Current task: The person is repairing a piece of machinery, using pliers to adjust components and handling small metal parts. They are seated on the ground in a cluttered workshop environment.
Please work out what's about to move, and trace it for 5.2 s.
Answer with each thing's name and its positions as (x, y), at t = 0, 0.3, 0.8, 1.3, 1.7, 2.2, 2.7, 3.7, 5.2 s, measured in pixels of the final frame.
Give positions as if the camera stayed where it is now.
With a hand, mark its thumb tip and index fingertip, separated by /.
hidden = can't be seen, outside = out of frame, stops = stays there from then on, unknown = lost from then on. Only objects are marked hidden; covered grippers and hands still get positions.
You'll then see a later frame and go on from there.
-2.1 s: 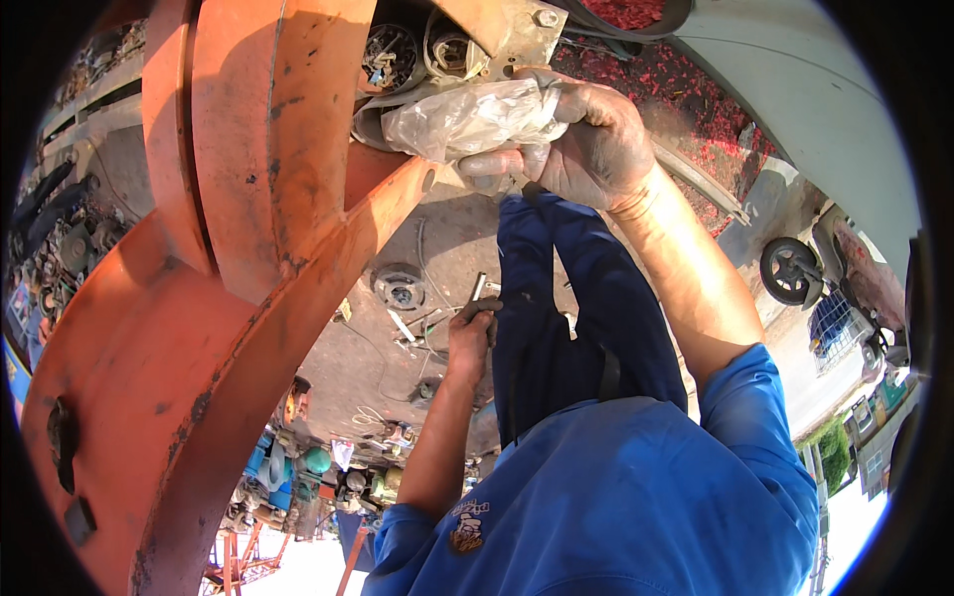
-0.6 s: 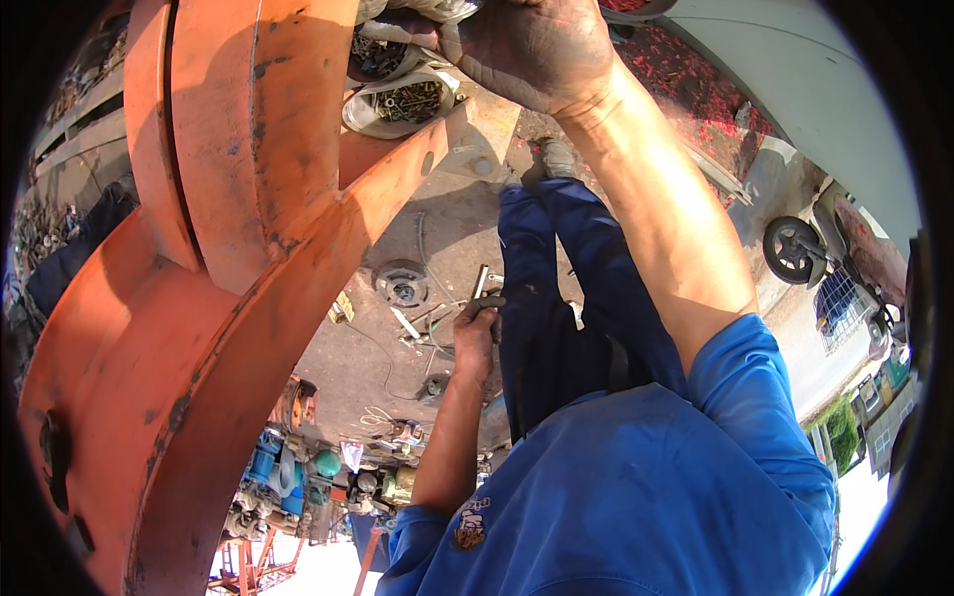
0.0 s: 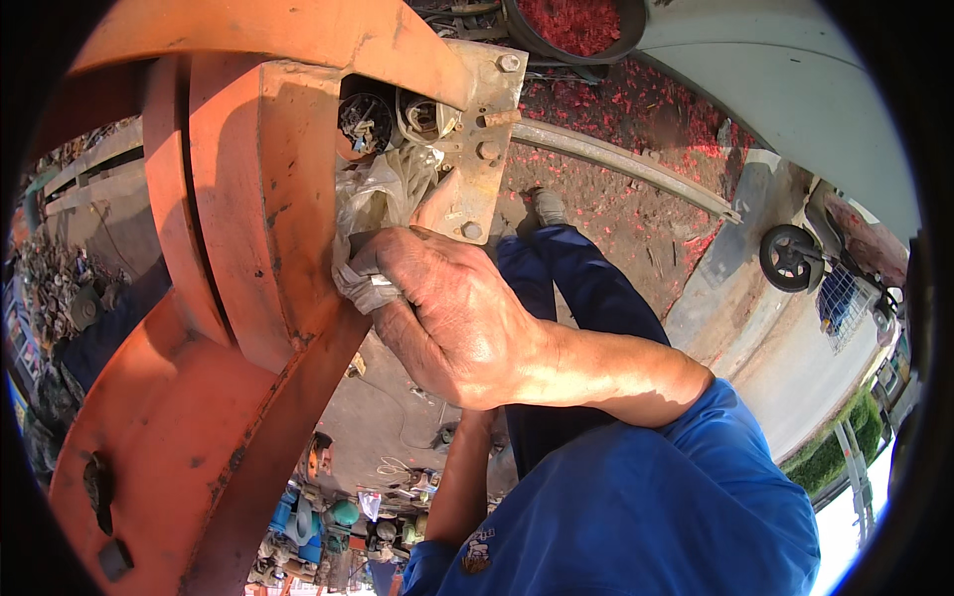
crumpled clear plastic bag: (382, 201) (385, 185) (377, 184) (359, 202) (353, 223) (353, 223) hidden hidden hidden
round metal cup of nuts and bolts: (362, 124) (362, 124) (362, 124) (362, 124) hidden hidden hidden (564, 456) (670, 542)
left hand: (493, 346)/(499, 345) (493, 359)/(503, 351) (491, 360)/(500, 350) (488, 360)/(497, 349) (473, 371)/(481, 358) (455, 396)/(462, 383) (463, 391)/(471, 380) (468, 506)/(476, 442) (663, 543)/(656, 544)
right hand: (388, 297)/(366, 280) (393, 230)/(397, 221) (385, 177)/(364, 179) (389, 188)/(398, 197) (328, 157)/(337, 149) (340, 139)/(346, 130) (314, 142)/(317, 123) (606, 485)/(583, 359) (688, 530)/(659, 517)

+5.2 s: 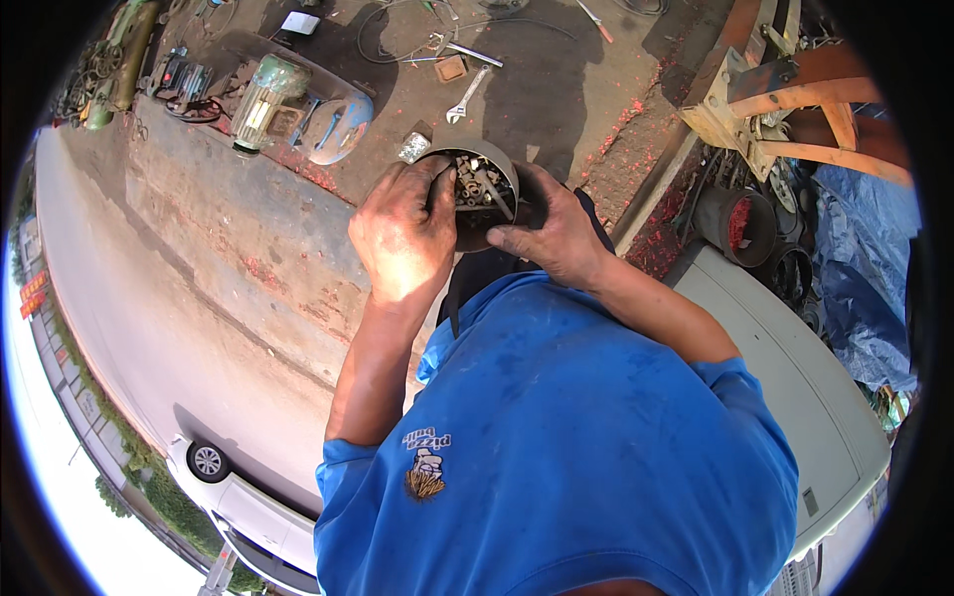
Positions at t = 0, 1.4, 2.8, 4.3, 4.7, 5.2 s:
round metal cup of nuts and bolts: (471, 191) (420, 141) (418, 106) stops
small metal nut: hidden hidden hidden (309, 149) (304, 141) (290, 119)
left hand: (449, 176)/(443, 159) (303, 184)/(303, 187) (301, 147)/(305, 144) (280, 149)/(305, 129) (280, 153)/(296, 130) (280, 155)/(293, 135)
right hand: (486, 239)/(497, 167) (434, 154)/(438, 150) (310, 149)/(304, 143) (315, 154)/(311, 149) (310, 142)/(303, 139) (294, 121)/(291, 119)

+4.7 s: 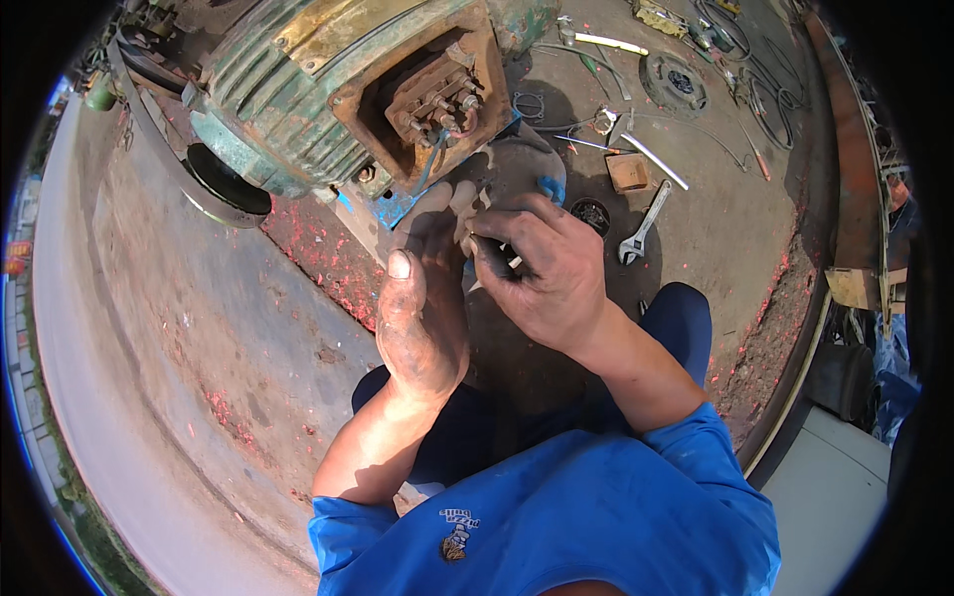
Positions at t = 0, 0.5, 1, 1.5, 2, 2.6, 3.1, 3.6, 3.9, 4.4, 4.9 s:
small metal nut: (468, 234) (451, 122) hidden hidden hidden hidden hidden hidden hidden hidden hidden
left hand: (370, 254)/(443, 179) (369, 262)/(423, 195) (378, 265)/(428, 199) (382, 269)/(440, 210) (531, 322)/(505, 318) (632, 459)/(617, 443) (616, 436)/(597, 417) (567, 355)/(563, 349) (571, 354)/(568, 347) (567, 339)/(562, 340) (564, 339)/(563, 341)
right hand: (479, 246)/(475, 225) (455, 142)/(460, 123) (454, 138)/(474, 127) (454, 140)/(481, 126) (462, 130)/(474, 116) (479, 130)/(495, 137) (462, 123)/(475, 112) (475, 131)/(490, 118) (454, 127)/(475, 111) (457, 137)/(481, 124) (447, 138)/(475, 129)

